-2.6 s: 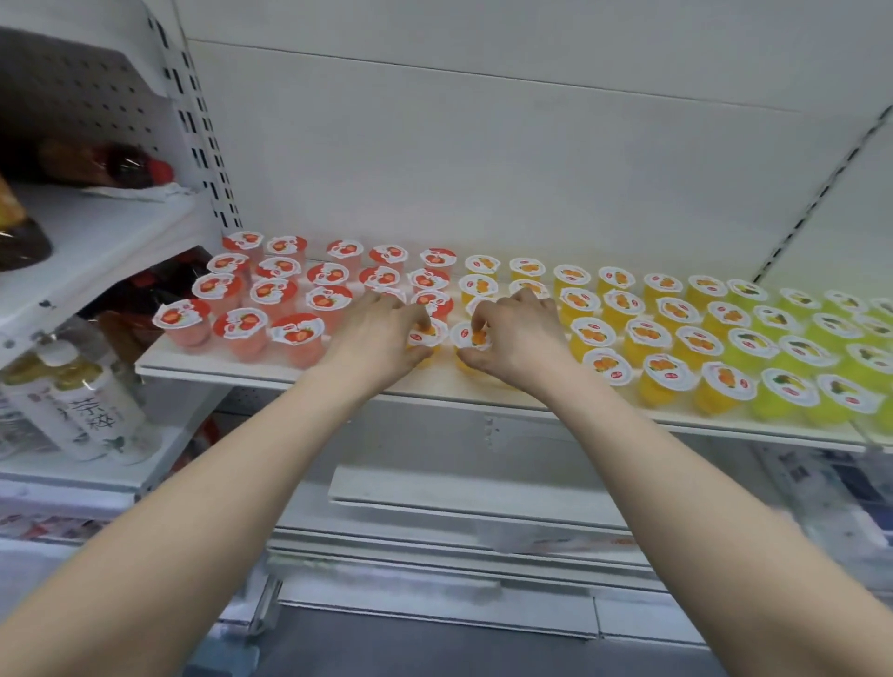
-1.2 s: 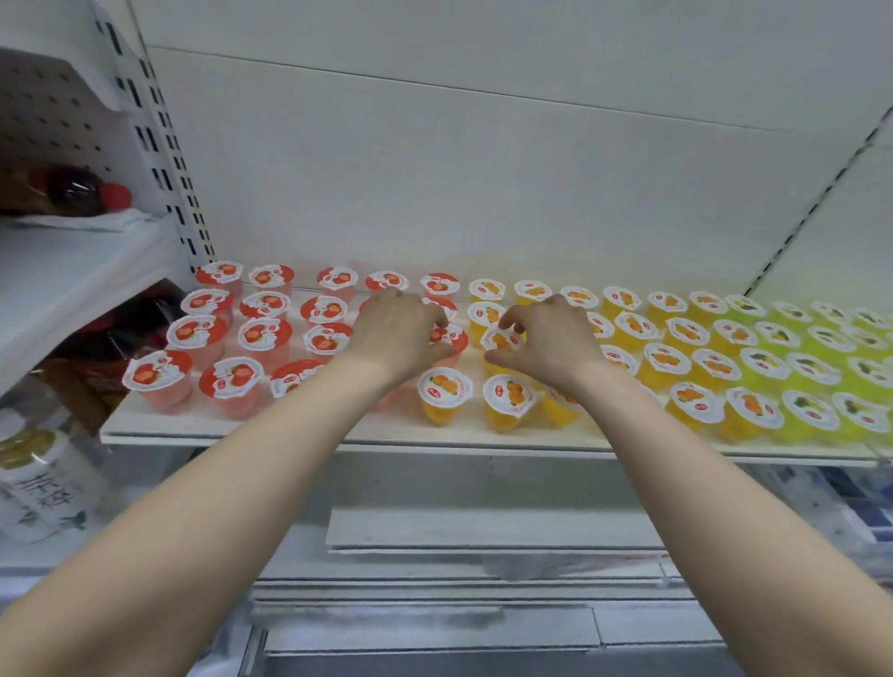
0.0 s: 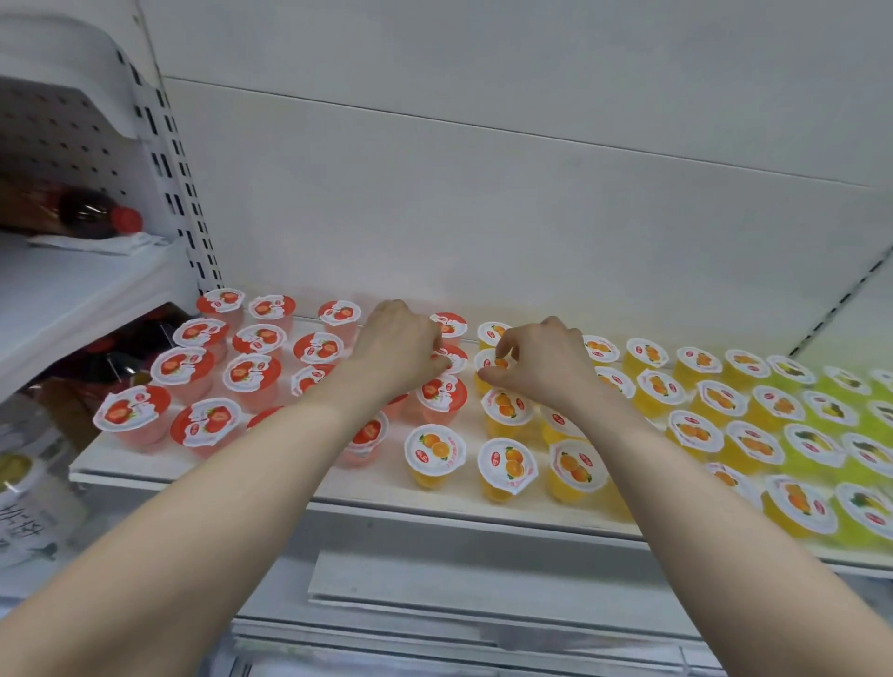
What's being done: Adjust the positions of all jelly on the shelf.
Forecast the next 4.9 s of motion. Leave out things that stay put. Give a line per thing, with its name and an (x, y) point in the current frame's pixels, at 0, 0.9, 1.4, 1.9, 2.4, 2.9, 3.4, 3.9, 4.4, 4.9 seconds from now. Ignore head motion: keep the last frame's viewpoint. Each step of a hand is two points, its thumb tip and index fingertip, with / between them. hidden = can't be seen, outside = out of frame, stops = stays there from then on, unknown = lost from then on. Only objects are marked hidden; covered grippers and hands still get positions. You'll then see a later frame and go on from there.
left hand: (447, 350)/(430, 345) (454, 322)/(450, 315) (453, 329)/(439, 319) (426, 349)/(417, 328) (336, 410)/(328, 390) (370, 447)/(363, 408) (389, 402)/(377, 368) (396, 394)/(375, 373) (397, 355)/(379, 331) (405, 345)/(379, 332)
right hand: (477, 360)/(498, 353) (484, 323)/(499, 319) (475, 357)/(490, 340) (476, 348)/(492, 328) (386, 412)/(394, 395) (409, 465)/(427, 420) (433, 396)/(449, 377) (417, 401)/(441, 380) (435, 356)/(454, 341) (430, 345)/(447, 337)

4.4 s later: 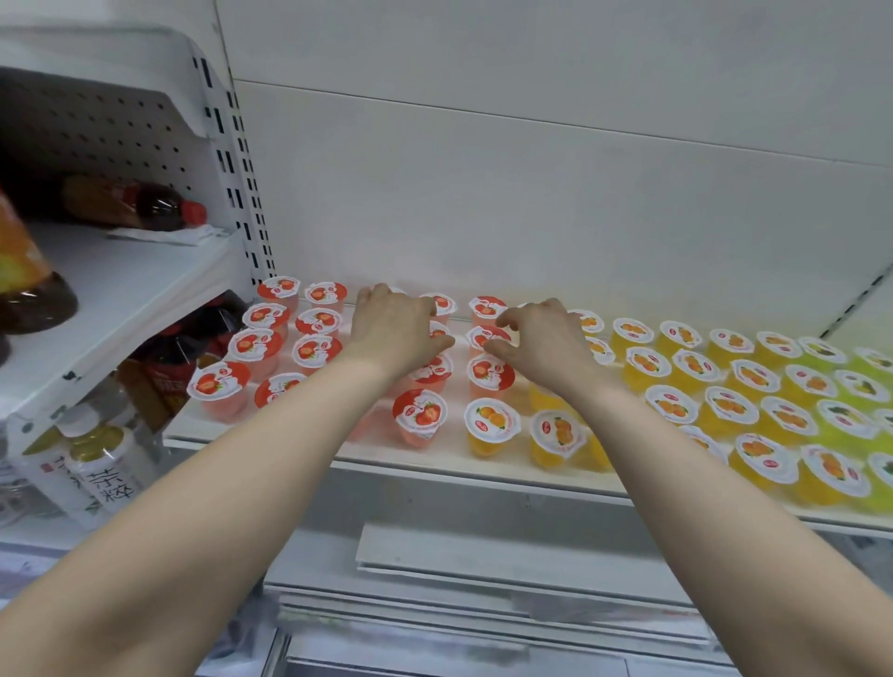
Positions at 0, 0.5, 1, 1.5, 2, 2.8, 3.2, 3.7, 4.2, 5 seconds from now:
left hand: (449, 335)/(429, 314) (453, 326)/(427, 315) (446, 303)/(428, 299) (376, 277)/(369, 261) (344, 294)/(344, 275) (318, 329)/(335, 309) (315, 324)/(337, 304) (321, 340)/(329, 319) (324, 360)/(317, 345) (302, 406)/(307, 372)
right hand: (484, 336)/(498, 322) (477, 326)/(491, 319) (483, 307)/(490, 302) (444, 288)/(448, 277) (380, 303)/(389, 287) (350, 333)/(370, 314) (358, 322)/(380, 308) (350, 358)/(378, 345) (351, 356)/(379, 347) (335, 417)/(352, 385)

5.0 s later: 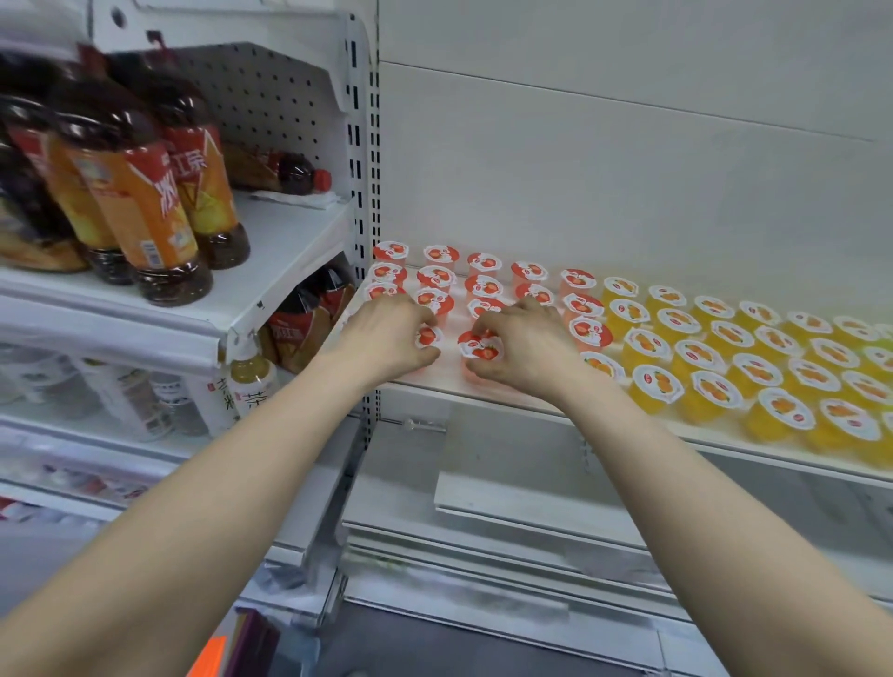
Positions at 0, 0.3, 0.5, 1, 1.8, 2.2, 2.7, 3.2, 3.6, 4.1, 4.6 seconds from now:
left hand: (439, 346)/(435, 319) (403, 353)/(388, 307) (385, 349)/(381, 314) (384, 307)/(371, 291) (394, 299)/(369, 294) (403, 300)/(372, 292) (405, 249)/(388, 244) (411, 250)/(392, 230) (403, 270)/(391, 251) (398, 296)/(389, 282) (387, 303)/(381, 286)
right hand: (467, 357)/(475, 333) (458, 333)/(459, 310) (440, 310)/(433, 290) (426, 274)/(413, 273) (392, 276)/(367, 255) (456, 257)/(433, 249) (475, 261)/(444, 243) (474, 264)/(437, 246) (466, 272)/(432, 267) (471, 290)/(446, 288) (483, 309)/(452, 310)

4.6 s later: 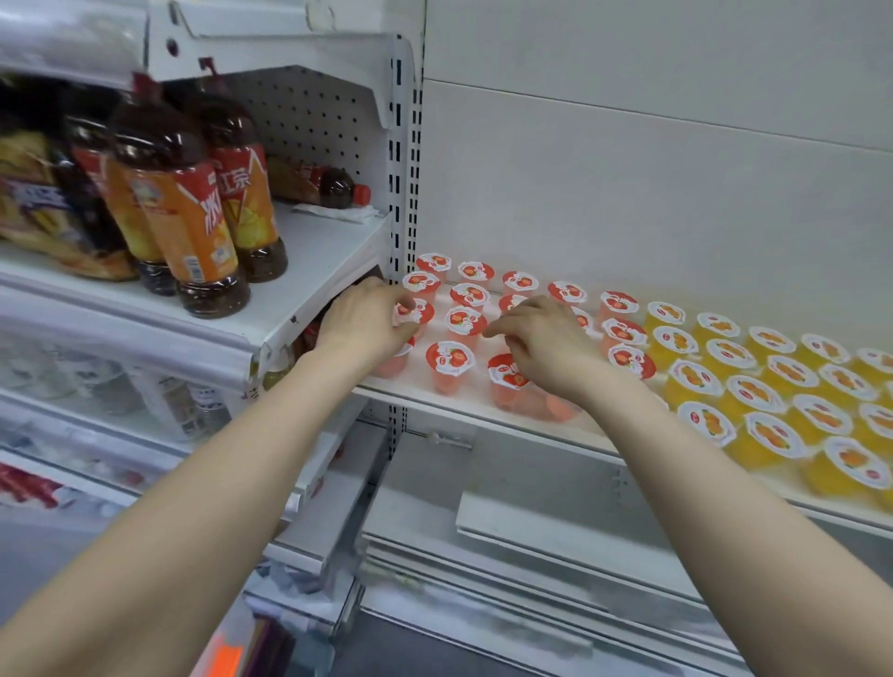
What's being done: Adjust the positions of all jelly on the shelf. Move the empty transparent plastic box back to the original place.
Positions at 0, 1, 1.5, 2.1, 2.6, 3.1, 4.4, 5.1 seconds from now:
left hand: (419, 322)/(414, 305) (296, 413)/(298, 381) outside outside unknown
right hand: (517, 333)/(485, 332) (427, 397)/(427, 370) (113, 621)/(124, 567) (105, 562)/(119, 532) outside unknown

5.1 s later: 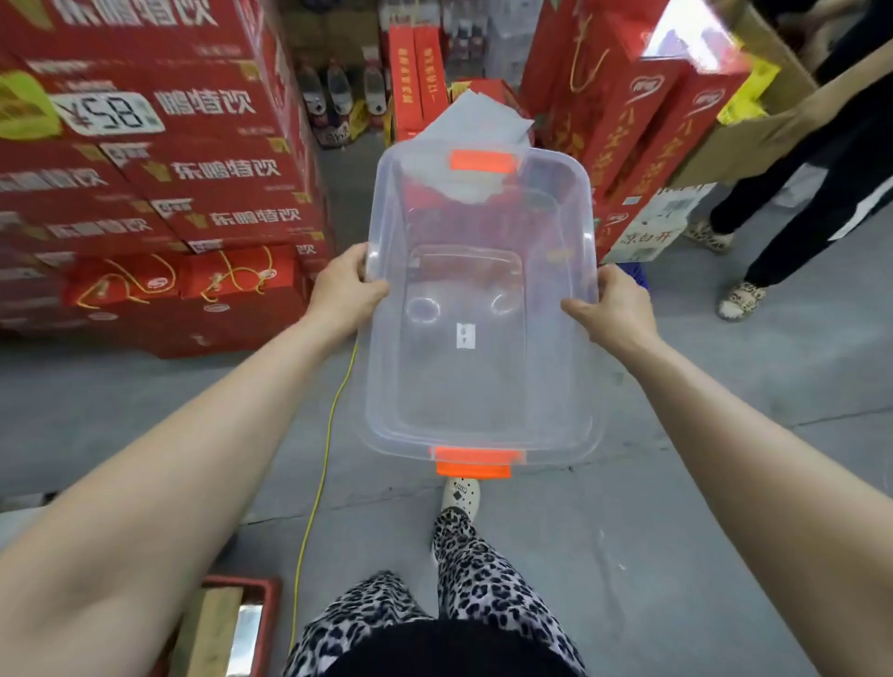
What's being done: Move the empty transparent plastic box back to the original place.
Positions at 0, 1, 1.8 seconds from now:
clear plastic box with orange latches: (480, 307) (466, 63) (464, 63)
left hand: (384, 285)/(391, 255) (402, 47)/(397, 31) (410, 43)/(395, 27)
right hand: (566, 300)/(588, 295) (525, 56)/(540, 50) (518, 50)/(531, 27)

